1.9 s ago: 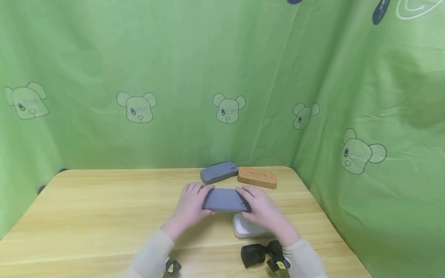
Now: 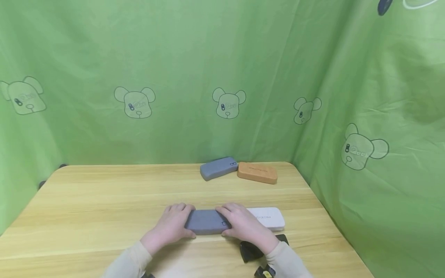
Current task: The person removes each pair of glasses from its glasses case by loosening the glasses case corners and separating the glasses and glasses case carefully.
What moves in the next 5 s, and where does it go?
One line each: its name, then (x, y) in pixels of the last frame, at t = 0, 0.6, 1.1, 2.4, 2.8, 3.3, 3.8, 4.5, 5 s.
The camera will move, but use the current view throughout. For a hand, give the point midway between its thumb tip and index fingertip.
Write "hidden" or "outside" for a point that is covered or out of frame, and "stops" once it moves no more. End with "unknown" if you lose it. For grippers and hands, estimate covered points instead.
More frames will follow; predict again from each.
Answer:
right hand: (229, 219) (229, 217) (223, 215) (220, 218) (221, 216) (221, 213) (221, 209) (223, 198) (223, 197)

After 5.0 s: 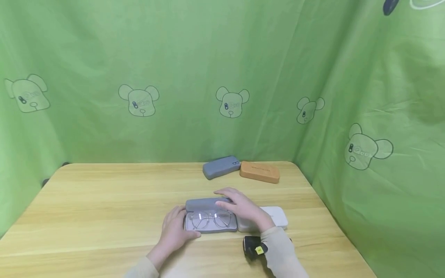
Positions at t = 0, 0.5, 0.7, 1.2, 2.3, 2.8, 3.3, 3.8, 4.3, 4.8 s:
right hand: (227, 196) (224, 196) (223, 198) (221, 207) (221, 216) (223, 218) (225, 218) (224, 218) (226, 216) (227, 221)

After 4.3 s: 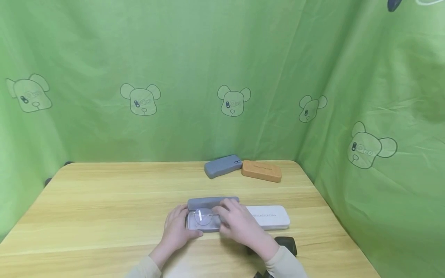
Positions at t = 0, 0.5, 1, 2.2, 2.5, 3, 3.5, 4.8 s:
wire-frame eyeglasses: (212, 216) (212, 222) (211, 239) (215, 245) stops
right hand: (228, 216) (229, 220) (230, 233) (234, 243) (232, 243) (227, 230) (222, 211) (226, 192)

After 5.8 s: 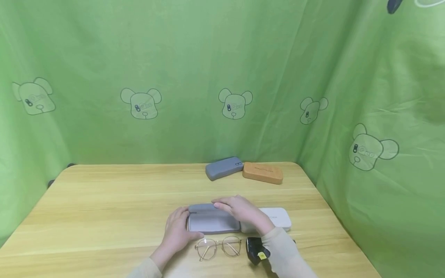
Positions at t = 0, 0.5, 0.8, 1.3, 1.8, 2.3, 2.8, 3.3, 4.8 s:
left hand: (209, 220) (209, 221) (209, 220) (209, 220) (209, 220) (210, 215) (218, 198) (232, 181) (262, 168)
right hand: (225, 201) (224, 208) (224, 217) (224, 218) (224, 220) (231, 215) (249, 205) (268, 186) (284, 170)

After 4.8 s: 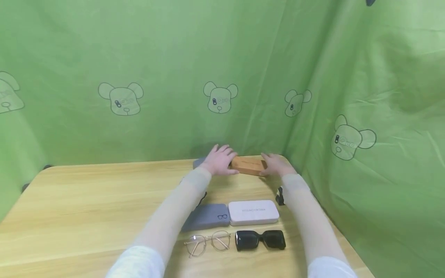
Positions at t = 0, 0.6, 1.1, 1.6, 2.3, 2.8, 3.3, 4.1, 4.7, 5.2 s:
orange glasses case: (249, 165) (248, 166) (249, 166) (247, 165) (244, 162) (240, 159) (229, 160) (208, 167) (190, 177) (173, 187)
left hand: (249, 162) (249, 164) (249, 164) (247, 163) (243, 161) (240, 158) (229, 158) (207, 165) (188, 176) (170, 187)
right hand: (271, 163) (268, 169) (270, 167) (269, 164) (265, 161) (262, 159) (253, 159) (233, 165) (216, 175) (201, 184)

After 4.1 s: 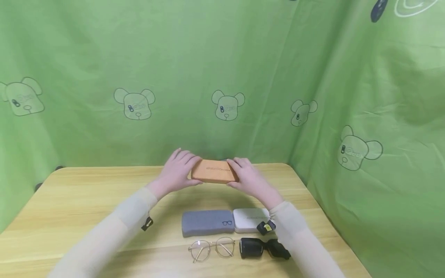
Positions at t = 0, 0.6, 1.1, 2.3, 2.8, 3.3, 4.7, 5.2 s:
orange glasses case: (214, 171) (196, 181) (180, 189) (148, 214) (149, 224) stops
left hand: (212, 170) (194, 180) (177, 189) (149, 212) (149, 223) stops
right hand: (238, 171) (221, 180) (207, 187) (178, 212) (177, 221) (178, 224) (177, 220) (177, 217)

